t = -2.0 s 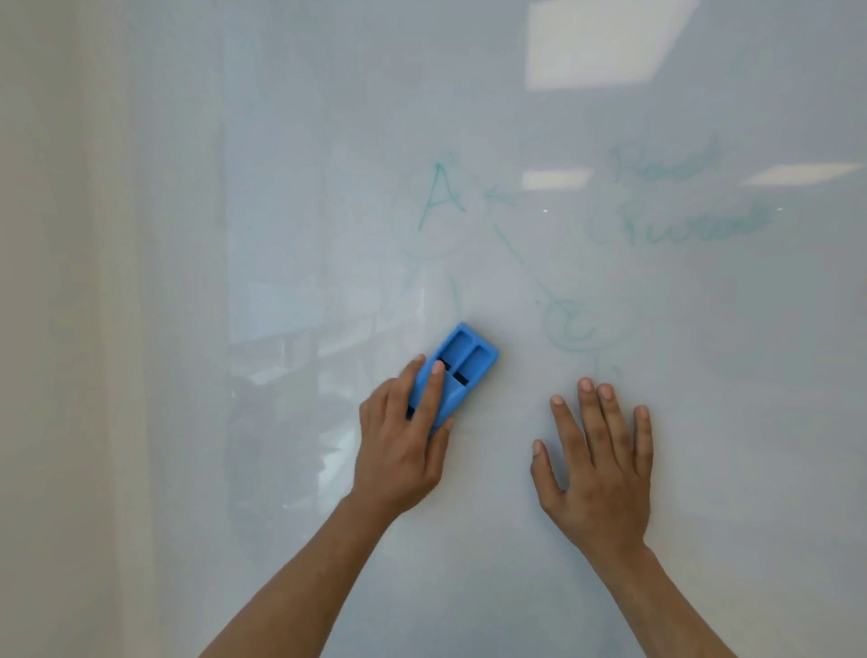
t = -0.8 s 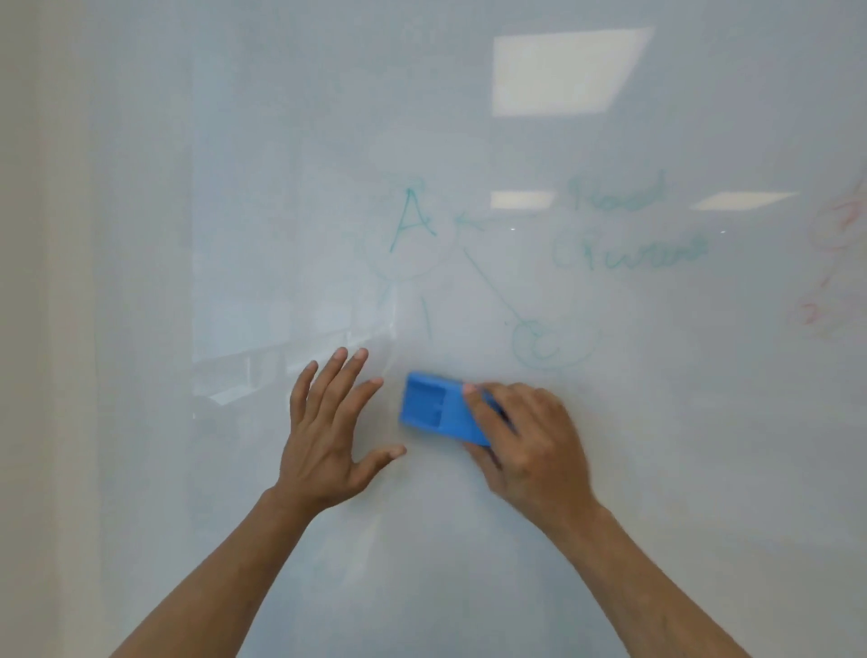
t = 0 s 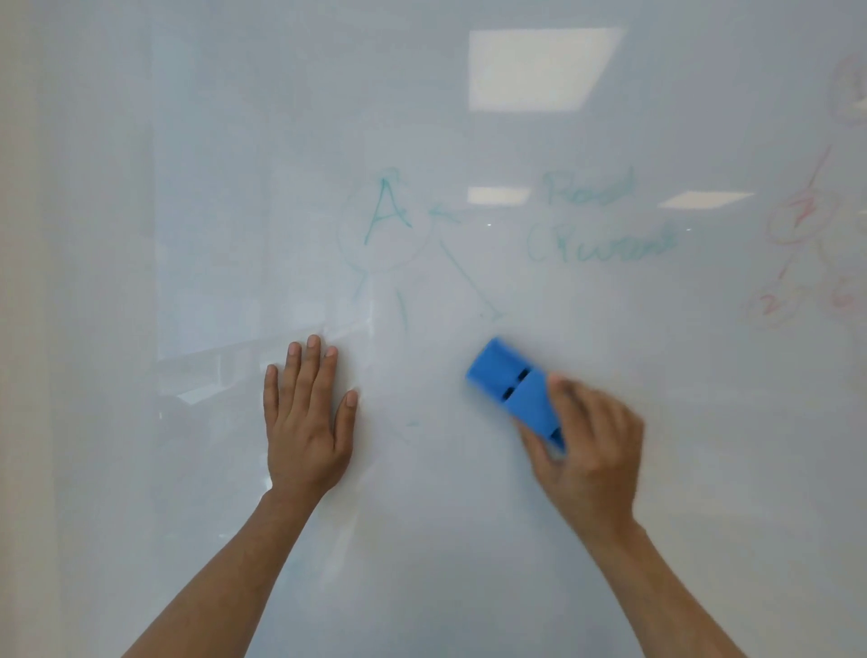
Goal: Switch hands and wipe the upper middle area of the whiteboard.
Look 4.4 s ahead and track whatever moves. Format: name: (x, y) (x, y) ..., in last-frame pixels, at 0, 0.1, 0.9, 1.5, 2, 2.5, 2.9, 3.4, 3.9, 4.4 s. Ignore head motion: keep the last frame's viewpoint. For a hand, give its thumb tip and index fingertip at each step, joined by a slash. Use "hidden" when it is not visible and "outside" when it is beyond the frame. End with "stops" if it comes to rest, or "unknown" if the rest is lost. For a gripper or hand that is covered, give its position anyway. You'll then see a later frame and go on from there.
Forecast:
blue whiteboard eraser: (527, 395) (579, 355) (414, 379) (553, 272) (484, 272) (381, 282) (421, 160) (443, 130) (395, 156) (344, 310)
left hand: (346, 386)/(325, 342) (344, 386)/(327, 342) (308, 366)/(296, 321) (305, 326)/(294, 286) (312, 306)/(306, 261) (311, 306)/(306, 261) (311, 305)/(305, 260) (310, 307)/(305, 262) (309, 307)/(303, 262) (331, 322)/(310, 274)
right hand: (531, 411)/(560, 374) (567, 371)/(616, 343) (424, 394)/(442, 358) (541, 294)/(591, 260) (489, 285)/(519, 245) (393, 294)/(405, 252) (422, 193)/(458, 143) (443, 161)/(479, 106) (398, 187)/(425, 130) (352, 324)/(345, 274)

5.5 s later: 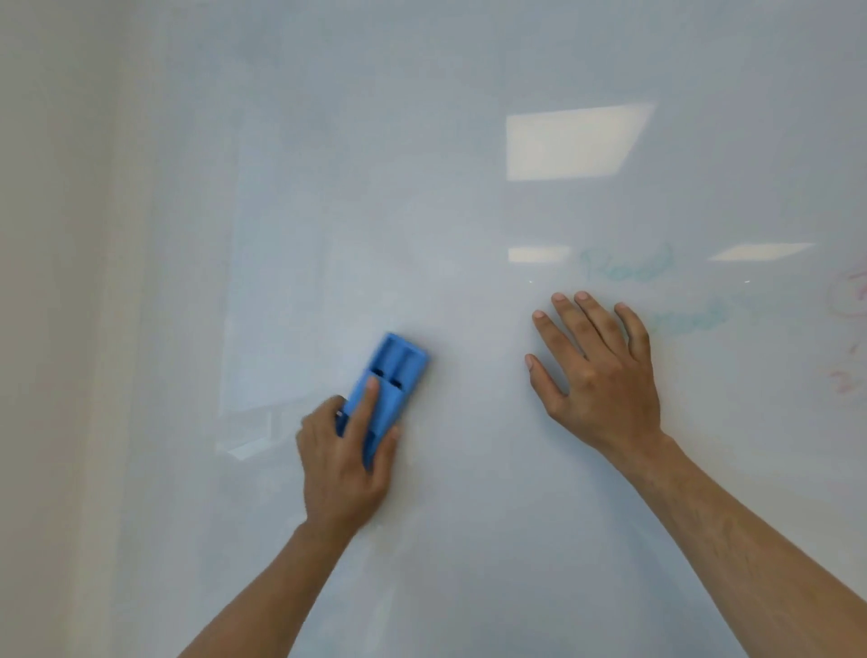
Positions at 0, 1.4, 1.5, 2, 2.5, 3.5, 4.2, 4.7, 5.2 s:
blue whiteboard eraser: (381, 395) (824, 252) (761, 268) (776, 297) (592, 351) (682, 184) (776, 331) outside outside
left hand: (390, 423)/(365, 375) (510, 341)/(496, 292) (509, 343)/(494, 293) (507, 343)/(494, 292) (485, 316)/(471, 270) (457, 290)/(447, 241) (683, 348)/(674, 295) (691, 361)/(678, 306) (742, 370)/(723, 313)
right hand: (539, 349)/(549, 312) (791, 286)/outside (733, 304)/(807, 277) (761, 330)/(830, 300) (606, 376)/(630, 327) (667, 226)/(728, 185) (765, 363)/(835, 323) outside outside

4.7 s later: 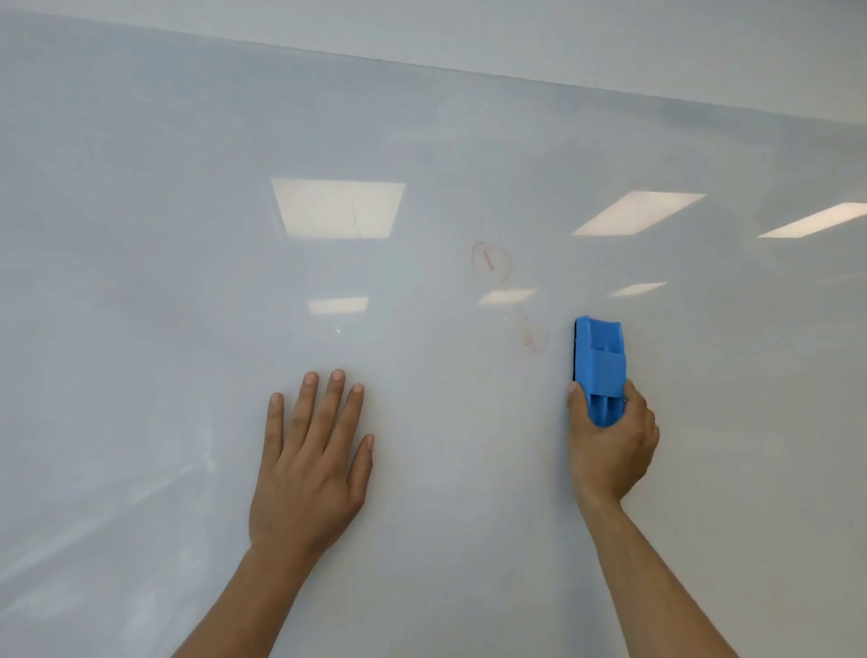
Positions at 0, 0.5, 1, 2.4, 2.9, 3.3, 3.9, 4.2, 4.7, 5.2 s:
blue whiteboard eraser: (601, 370) (510, 410) (490, 465) (589, 342) (537, 309) (458, 281) (449, 257) (493, 243) (479, 295) (394, 371)
left hand: (361, 436)/(349, 385) (401, 436)/(386, 386) (401, 434)/(386, 384) (436, 351)/(408, 311) (391, 327)/(369, 282) (389, 328)/(370, 280) (385, 330)/(368, 283) (384, 331)/(367, 285) (391, 338)/(390, 285) (375, 379)/(386, 329)
right hand: (574, 388)/(621, 385) (511, 437)/(544, 399) (489, 494)/(526, 452) (571, 366)/(612, 346) (537, 337)/(569, 306) (457, 314)/(490, 279) (446, 288)/(482, 255) (490, 275)/(525, 239) (473, 328)/(510, 294) (399, 394)/(406, 337)

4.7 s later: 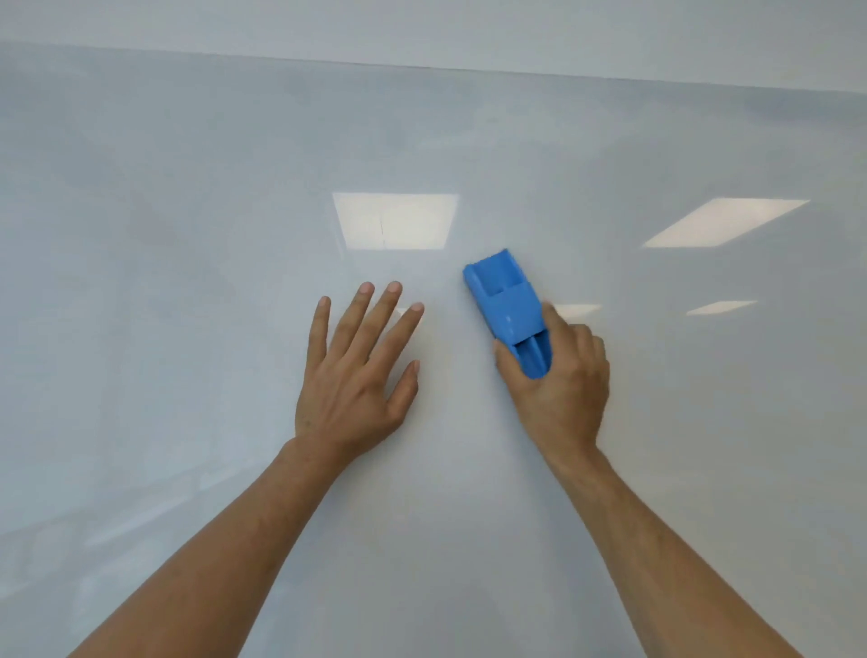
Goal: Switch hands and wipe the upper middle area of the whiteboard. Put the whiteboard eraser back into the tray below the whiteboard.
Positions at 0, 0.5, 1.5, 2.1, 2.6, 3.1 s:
blue whiteboard eraser: (511, 312) (409, 392) (223, 512) outside outside outside
left hand: (409, 356)/(409, 299) (388, 398)/(403, 346) (213, 535)/(220, 472) outside outside outside
right hand: (502, 348)/(546, 311) (413, 417)/(425, 355) (303, 495)/(332, 426) outside outside outside

